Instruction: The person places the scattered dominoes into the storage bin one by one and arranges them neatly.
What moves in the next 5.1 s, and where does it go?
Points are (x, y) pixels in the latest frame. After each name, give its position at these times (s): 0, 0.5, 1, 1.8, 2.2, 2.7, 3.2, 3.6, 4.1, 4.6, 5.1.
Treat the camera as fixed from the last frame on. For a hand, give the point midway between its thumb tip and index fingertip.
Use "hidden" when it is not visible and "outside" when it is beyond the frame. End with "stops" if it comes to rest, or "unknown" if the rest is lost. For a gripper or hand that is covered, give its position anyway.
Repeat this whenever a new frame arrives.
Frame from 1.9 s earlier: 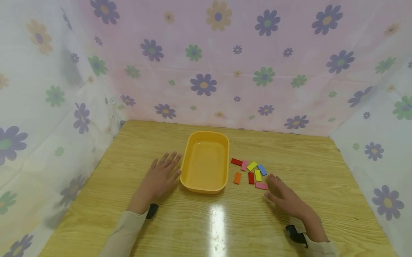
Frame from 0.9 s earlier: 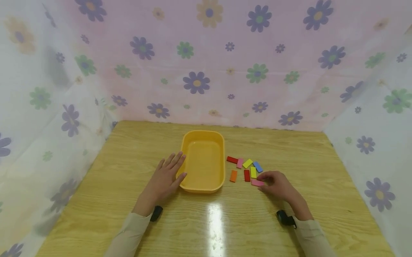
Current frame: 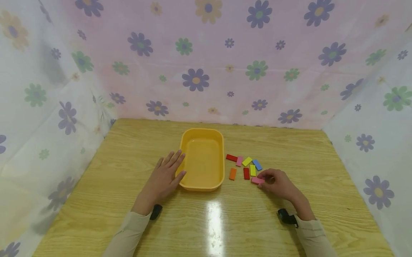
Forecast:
pink domino: (257, 181) (254, 181) (252, 177) (242, 175) (236, 174) (230, 169) (223, 162) (216, 150) (208, 135) (200, 134) (197, 141)
right hand: (254, 181) (252, 182) (250, 178) (241, 173) (237, 170) (231, 167) (224, 159) (218, 148) (209, 133) (200, 132) (196, 139)

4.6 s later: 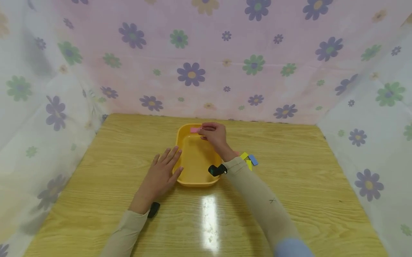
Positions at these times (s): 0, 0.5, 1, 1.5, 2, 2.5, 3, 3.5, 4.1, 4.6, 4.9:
pink domino: (196, 131) (193, 138) (193, 141) stops
right hand: (196, 128) (192, 135) (192, 138) (192, 139) (192, 139) (193, 139) (204, 124) (228, 134) (245, 153) (251, 160) (250, 160)

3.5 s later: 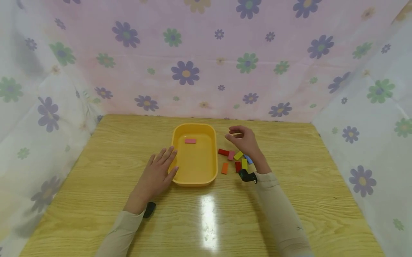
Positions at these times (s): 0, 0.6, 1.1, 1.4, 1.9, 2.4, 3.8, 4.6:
blue domino: (249, 160) (249, 160) (249, 160) (249, 158) (249, 157) (250, 158) (248, 157) (239, 157)
right hand: (223, 132) (240, 151) (246, 158) (246, 158) (246, 159) (247, 160) (247, 159) (238, 156)

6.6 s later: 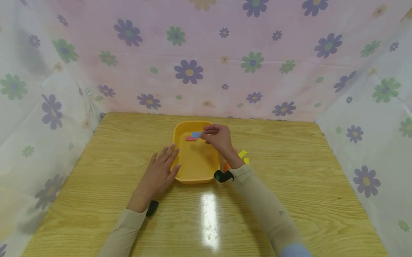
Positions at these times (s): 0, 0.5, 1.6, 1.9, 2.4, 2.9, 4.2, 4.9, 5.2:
blue domino: (198, 135) (194, 133) (191, 144) stops
right hand: (197, 133) (194, 131) (193, 142) (193, 141) (193, 141) (196, 133) (244, 159) (246, 164) (245, 165)

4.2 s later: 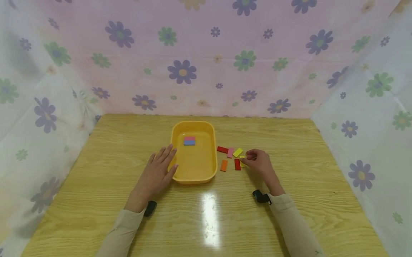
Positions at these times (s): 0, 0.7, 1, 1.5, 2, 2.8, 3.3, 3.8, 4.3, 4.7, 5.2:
yellow domino: (243, 161) (245, 160) (244, 161) (246, 163) (245, 160) (229, 156) (210, 146) (193, 134) (190, 133) (188, 149) (188, 149)
right hand: (240, 157) (242, 162) (241, 163) (243, 164) (243, 161) (228, 155) (210, 146) (193, 133) (188, 132) (187, 147) (190, 149)

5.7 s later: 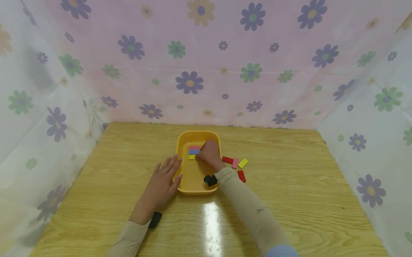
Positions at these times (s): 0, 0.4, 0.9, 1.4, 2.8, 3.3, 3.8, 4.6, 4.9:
right hand: (194, 157) (193, 155) (195, 154) (202, 142) (237, 175) (237, 178) stops

